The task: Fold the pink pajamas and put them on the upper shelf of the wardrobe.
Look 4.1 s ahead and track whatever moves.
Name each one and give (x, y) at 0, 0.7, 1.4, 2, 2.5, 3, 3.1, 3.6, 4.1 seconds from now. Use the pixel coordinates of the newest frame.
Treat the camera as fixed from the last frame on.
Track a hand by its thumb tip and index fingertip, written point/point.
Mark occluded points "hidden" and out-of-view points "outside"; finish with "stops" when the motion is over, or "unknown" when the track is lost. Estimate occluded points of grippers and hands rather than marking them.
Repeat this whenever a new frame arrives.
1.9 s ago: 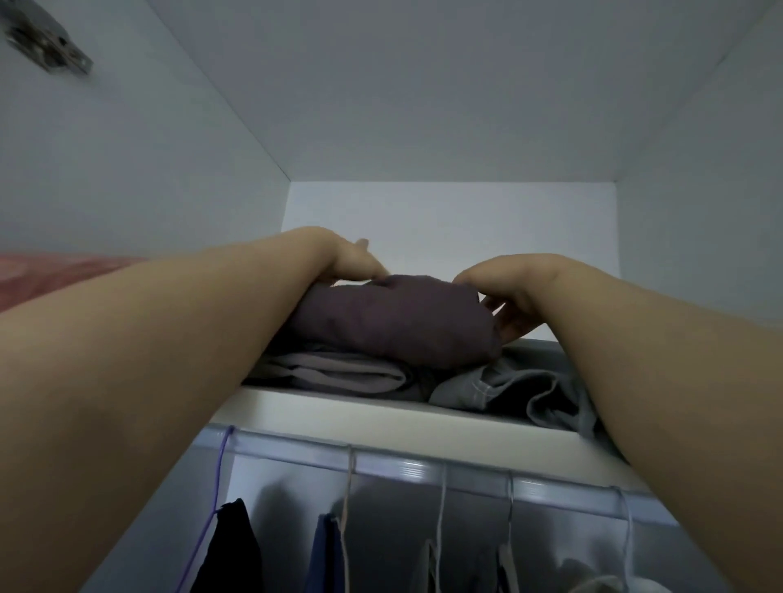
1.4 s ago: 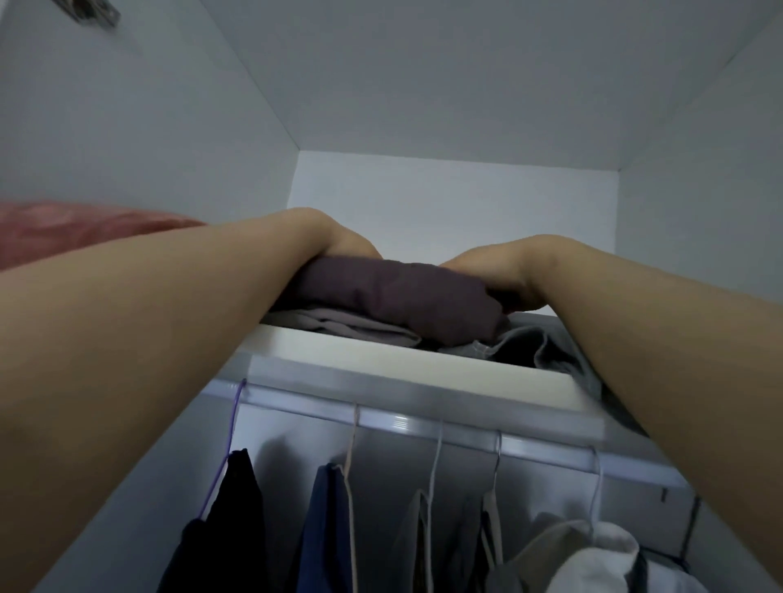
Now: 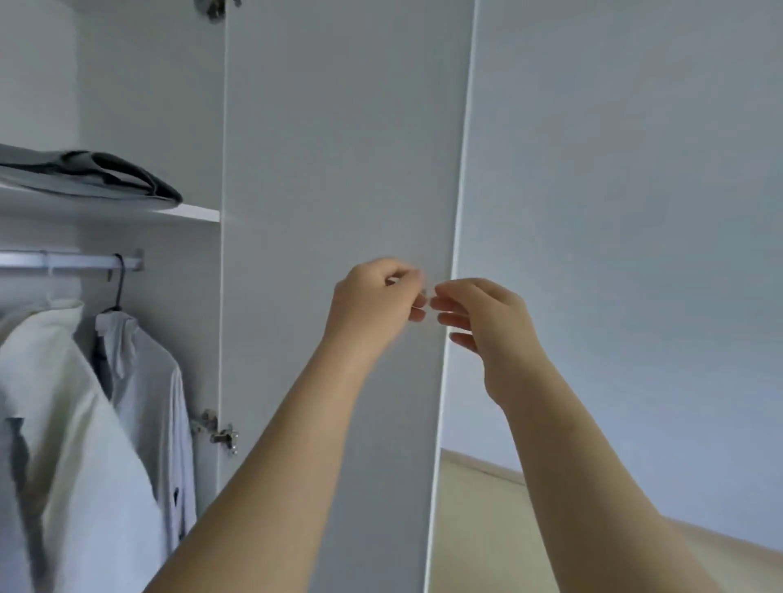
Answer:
left hand: (415, 269)/(428, 281) (686, 522)/(703, 534) (655, 523)/(663, 529) (618, 462)/(622, 465) (600, 414)/(603, 416) (647, 412)/(650, 415) (680, 413)/(684, 417) outside outside
right hand: (437, 285)/(428, 289) outside (729, 588)/(720, 582) (662, 500)/(656, 495) (620, 435)/(617, 432) (665, 431)/(662, 429) (698, 433)/(694, 431) outside outside

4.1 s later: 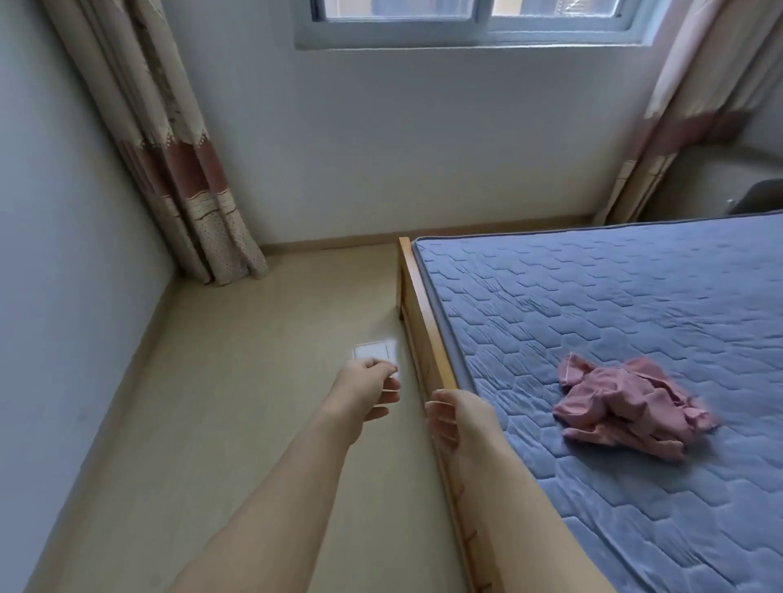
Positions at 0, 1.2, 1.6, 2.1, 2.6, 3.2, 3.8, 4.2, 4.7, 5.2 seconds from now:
pink pajama top: (630, 407) (630, 407) (629, 402) (642, 395) (712, 349) outside outside outside (774, 254) (704, 215)
left hand: (393, 365)/(401, 370) (595, 350)/(599, 349) (606, 370)/(609, 372) (639, 385)/(638, 380) outside outside outside outside outside (702, 67)/(705, 69)
right hand: (438, 396)/(431, 397) (628, 396)/(629, 388) (637, 403)/(672, 409) (635, 393)/(634, 398) outside outside outside outside outside outside

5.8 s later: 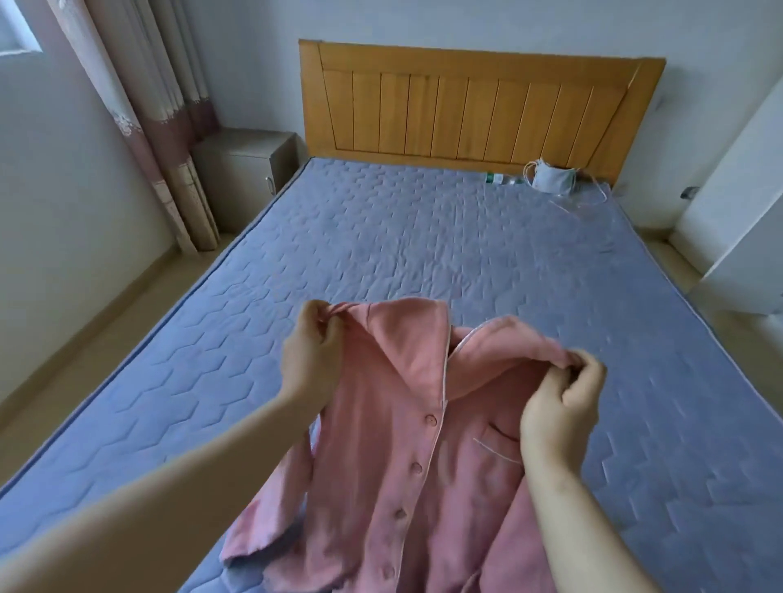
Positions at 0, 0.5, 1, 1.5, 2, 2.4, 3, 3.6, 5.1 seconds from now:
pink pajama top: (416, 459) (414, 395) (407, 425) (408, 423) (410, 417) (414, 418) (413, 419) (418, 440) (394, 408)
left hand: (331, 309)/(335, 308) (392, 330)/(382, 302) (387, 481)/(389, 459) (401, 483)/(397, 483) (467, 490)/(461, 463) (455, 499)/(454, 473) (424, 567)/(442, 519) (426, 552)/(433, 554) (282, 379)/(277, 376)
right hand: (559, 360)/(556, 348) (456, 327)/(474, 302) (447, 492)/(465, 471) (514, 473)/(516, 486) (545, 457)/(541, 453) (547, 416)/(574, 398) (521, 468)/(528, 483) (543, 560)/(546, 565) (352, 452)/(361, 445)

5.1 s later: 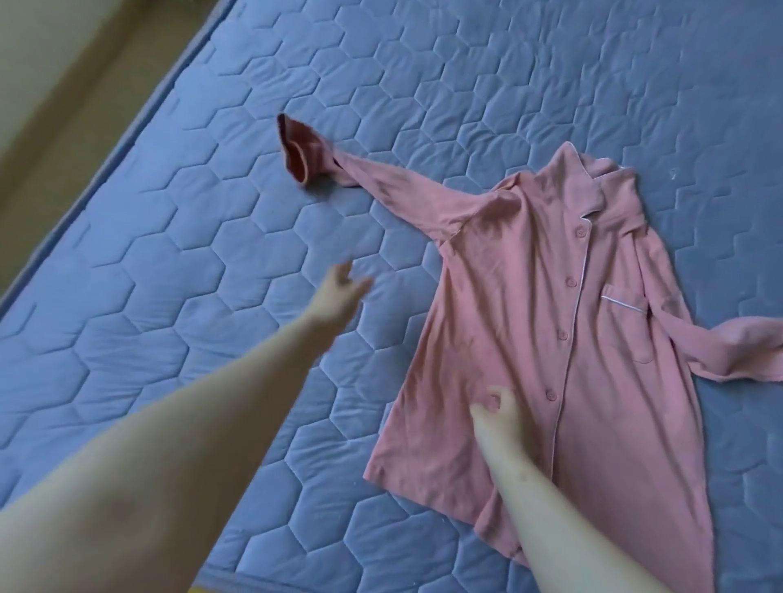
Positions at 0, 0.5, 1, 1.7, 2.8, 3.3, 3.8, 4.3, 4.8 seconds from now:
pink pajama top: (557, 348) (558, 370) (555, 387) (558, 415) (540, 309) (531, 324) (534, 356) (545, 362) (548, 362)
left hand: (368, 269)/(354, 256) (389, 452)/(386, 457) (360, 508)/(357, 515) (368, 405)/(372, 413) (296, 169)/(310, 173) (447, 175)/(461, 176) (474, 295)/(458, 305) (495, 279)/(495, 299) (412, 281)/(401, 273)
right hand: (476, 403)/(484, 387) (475, 568)/(481, 487) (545, 543)/(528, 545) (492, 469)/(506, 486) (448, 317)/(467, 286) (481, 279)/(474, 278) (530, 289)/(529, 292) (678, 344)/(674, 344) (665, 346)/(665, 346)

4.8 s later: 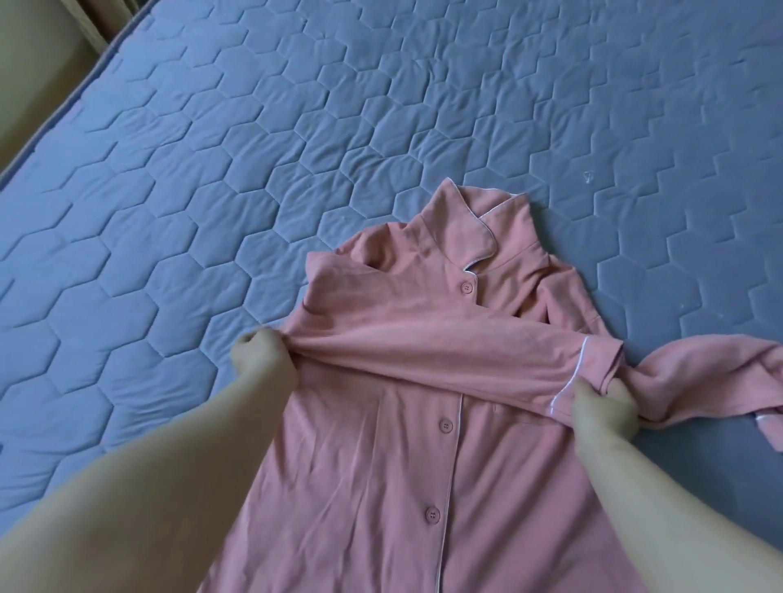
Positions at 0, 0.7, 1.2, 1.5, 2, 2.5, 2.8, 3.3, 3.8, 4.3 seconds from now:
pink pajama top: (447, 416) (403, 394) (420, 395) (444, 415) (433, 413) (459, 397) (465, 395) (452, 392) (466, 422) (450, 407)
left hand: (275, 334)/(271, 324) (325, 336)/(323, 317) (285, 316)/(277, 314) (386, 368)/(405, 325) (574, 416)/(583, 367) (586, 361)/(557, 320) (591, 407)/(564, 351) (586, 387)/(586, 371) (392, 312)/(413, 332) (354, 310)/(351, 303)
right hand: (583, 384)/(589, 381) (315, 263)/(327, 262) (410, 285)/(426, 266) (540, 392)/(540, 392) (692, 405)/(677, 397) outside outside outside (516, 450)/(496, 391) (550, 403)/(544, 391)

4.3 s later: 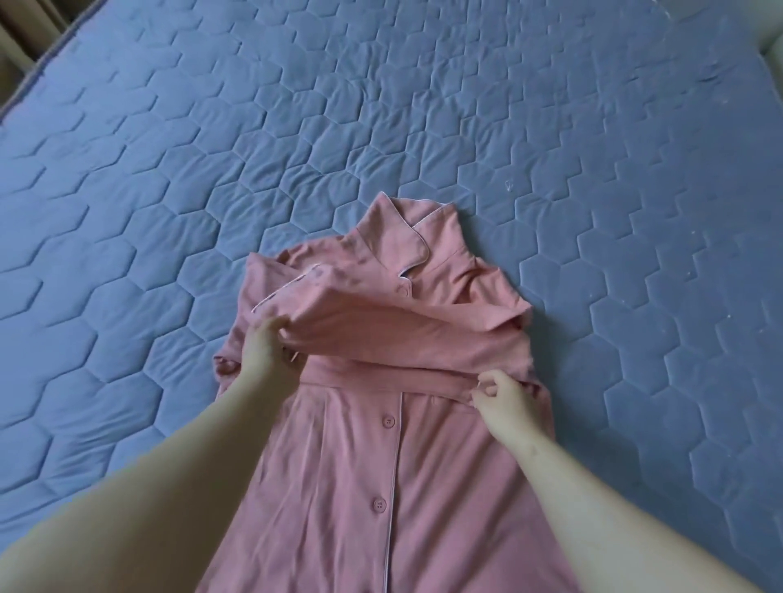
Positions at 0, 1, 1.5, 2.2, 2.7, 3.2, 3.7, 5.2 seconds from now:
pink pajama top: (389, 403) (421, 389) (403, 391) (391, 395) (382, 396) (382, 395) (386, 434) (392, 440)
left hand: (293, 322)/(289, 315) (495, 282)/(486, 291) (344, 284)/(347, 263) (335, 310)/(313, 312) (257, 299)/(252, 319) (240, 303)/(224, 318) (317, 532)/(335, 469) (323, 536)/(323, 522)
right hand: (477, 391)/(473, 380) (568, 396)/(572, 403) (476, 361)/(465, 350) (455, 371)/(454, 354) (455, 348)/(473, 305) (481, 362)/(508, 318) outside/(431, 541) outside/(463, 565)

